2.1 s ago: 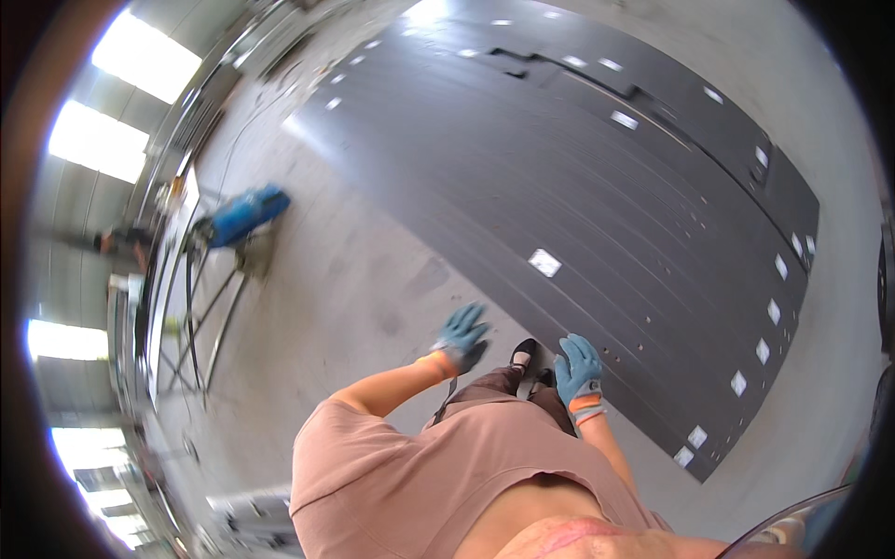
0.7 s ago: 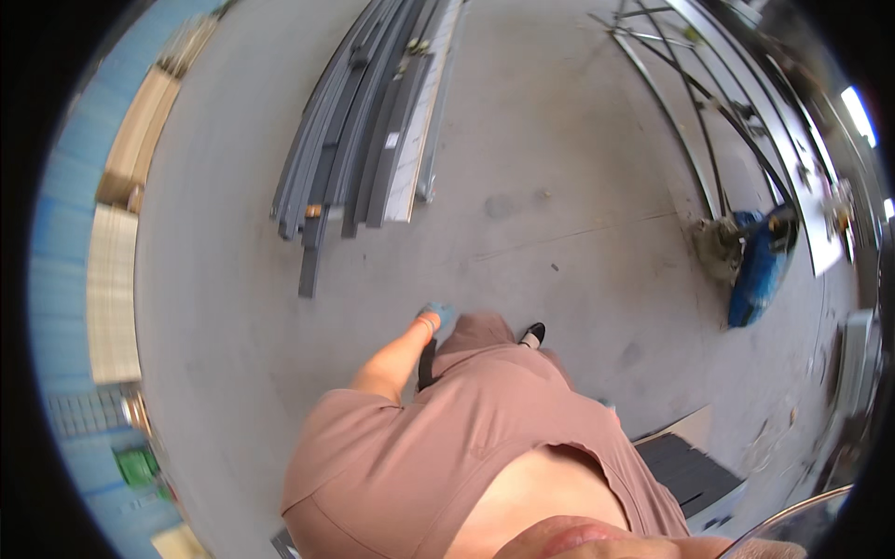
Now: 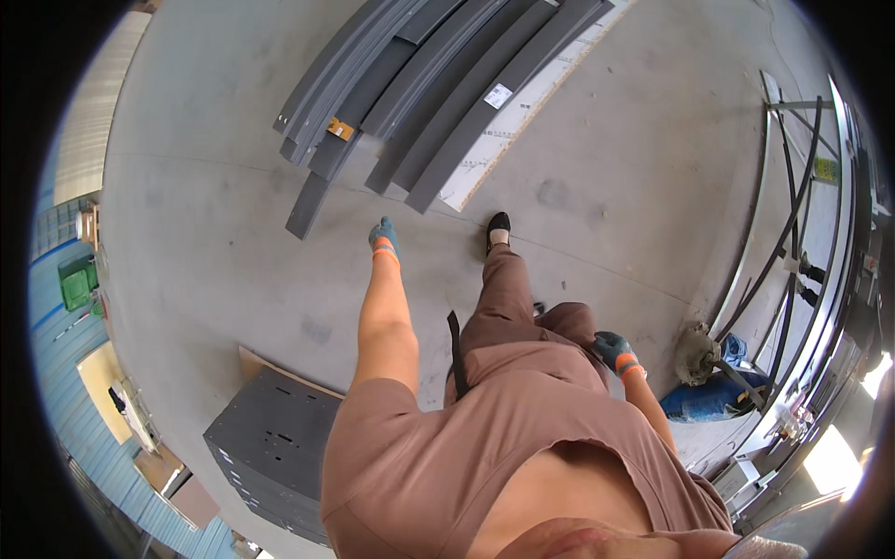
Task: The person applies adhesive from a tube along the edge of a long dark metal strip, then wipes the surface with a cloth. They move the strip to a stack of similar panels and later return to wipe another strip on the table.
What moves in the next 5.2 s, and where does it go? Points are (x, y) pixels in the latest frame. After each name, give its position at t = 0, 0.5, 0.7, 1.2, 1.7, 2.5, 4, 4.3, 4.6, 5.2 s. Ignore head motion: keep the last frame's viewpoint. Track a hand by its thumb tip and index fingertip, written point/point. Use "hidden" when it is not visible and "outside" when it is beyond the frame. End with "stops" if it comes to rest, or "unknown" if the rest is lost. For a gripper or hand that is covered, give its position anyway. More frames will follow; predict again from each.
long dark gray strip: (447, 87) (457, 80) (463, 75) (536, 21) (567, 15) (575, 27) (813, 200) (820, 174) (830, 186) (841, 206)
left hand: (386, 215)/(387, 220) (374, 184)/(380, 188) (371, 187)/(376, 193) (382, 216)/(388, 222) (443, 216)/(397, 168) (405, 332)/(364, 293) (814, 110)/(828, 108) (824, 132)/(834, 129) (830, 161)/(839, 161) (840, 193)/(845, 200)
right hand: (596, 340)/(596, 334) (583, 286)/(583, 286) (585, 294)/(587, 298) (505, 126)/(502, 122) (497, 79)/(484, 76) (543, 60)/(527, 59) (841, 184)/(838, 187) (839, 193)/(838, 191) (841, 213)/(841, 214) (837, 239)/(837, 240)

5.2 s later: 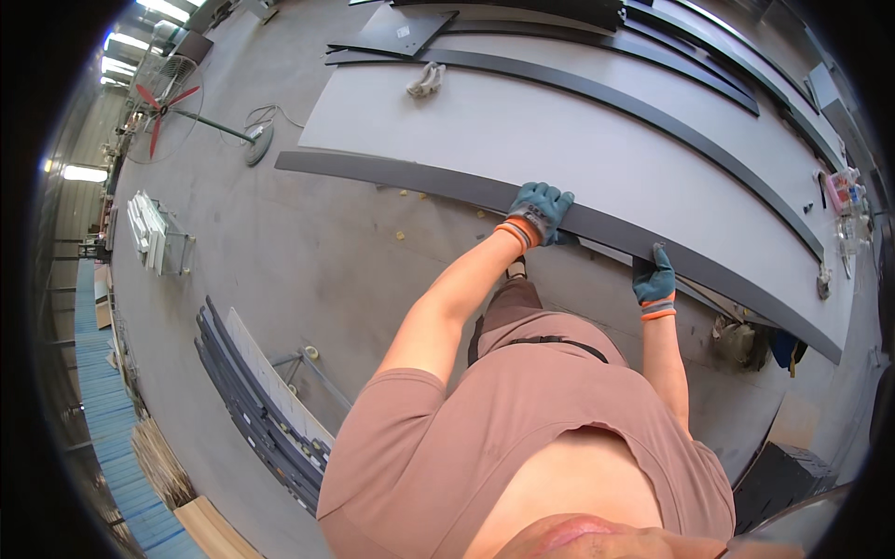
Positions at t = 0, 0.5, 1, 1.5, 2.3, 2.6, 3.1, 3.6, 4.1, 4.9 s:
long dark gray strip: (587, 224) (561, 203) (562, 203) (597, 220) (550, 209) stops
white wiping cloth: (425, 81) (425, 81) (425, 81) (425, 81) (425, 81) (440, 78) (527, 137) (407, 103) (428, 106) (386, 93)
left hand: (563, 238)/(568, 195) (534, 191)/(533, 156) (536, 172)/(524, 149) (519, 172)/(523, 136) (519, 134)/(505, 104) (448, 97)/(430, 80) (519, 158)/(529, 144) (414, 111)/(408, 106) (430, 124)/(432, 107) (385, 120)/(385, 102)
right hand: (657, 247)/(659, 242) (612, 215)/(613, 212) (599, 201)/(593, 202) (598, 181)/(587, 191) (627, 201)/(630, 220) (578, 156)/(578, 166) (569, 147)/(573, 140) (571, 151)/(573, 144) (527, 130)/(533, 117) (429, 109)/(431, 93)

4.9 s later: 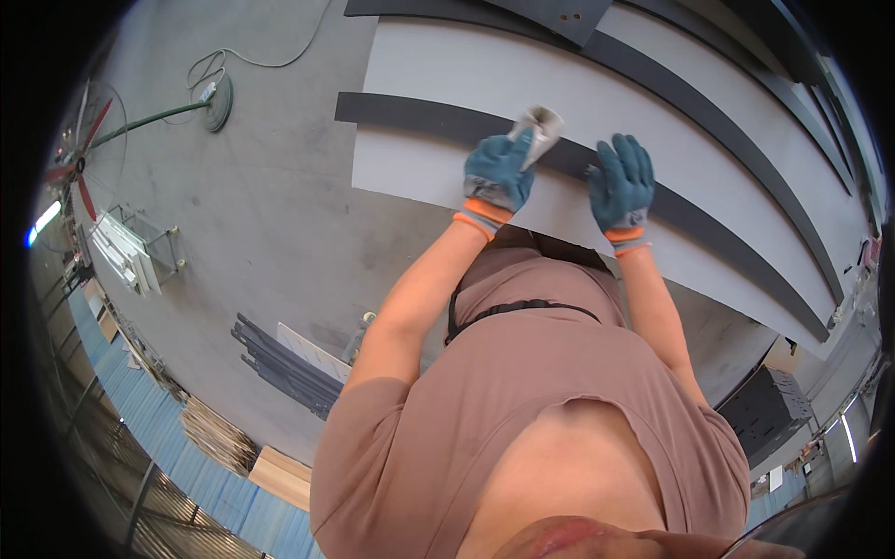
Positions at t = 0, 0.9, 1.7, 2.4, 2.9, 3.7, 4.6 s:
long dark gray strip: (643, 193) (643, 193) (593, 181) (595, 190) (591, 110) (564, 115) (626, 163)
white wiping cloth: (536, 134) (626, 157) (676, 134) (643, 184) (525, 172) (376, 177) (536, 215)
left hand: (518, 159)/(515, 128) (608, 193)/(603, 156) (343, 125)/(341, 96) (345, 136)/(362, 100) (271, 85)/(296, 36) (337, 106)/(350, 68) (322, 123)/(332, 89)
right hand: (602, 168)/(609, 144) (598, 171)/(596, 159) (648, 133)/(673, 140) (626, 194)/(636, 169) (580, 145)/(584, 143) (410, 182)/(414, 171) (520, 219)/(527, 198)

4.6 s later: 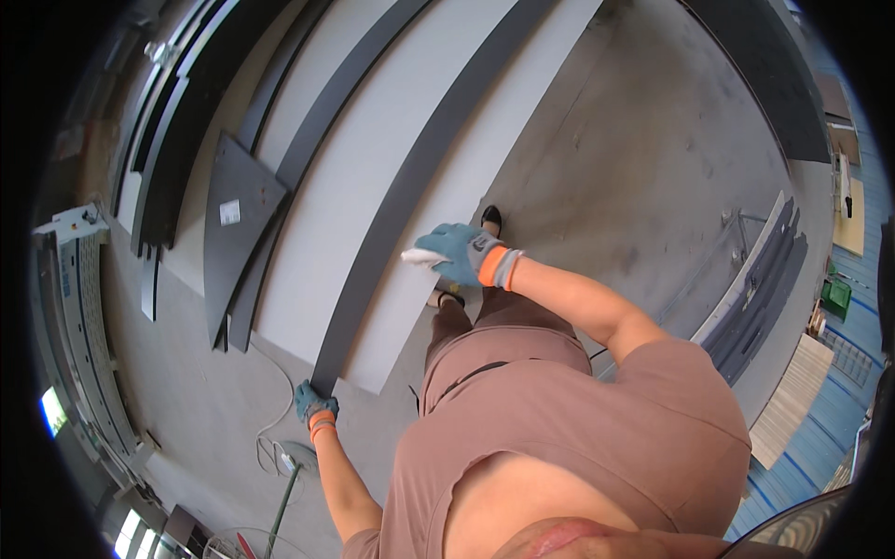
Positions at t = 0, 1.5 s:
long dark gray strip: (442, 126) (501, 59)
white wiping cloth: (424, 257) outside
left hand: (329, 396)/(305, 378) (440, 174)/(413, 143)
right hand: (436, 267)/(417, 257) outside

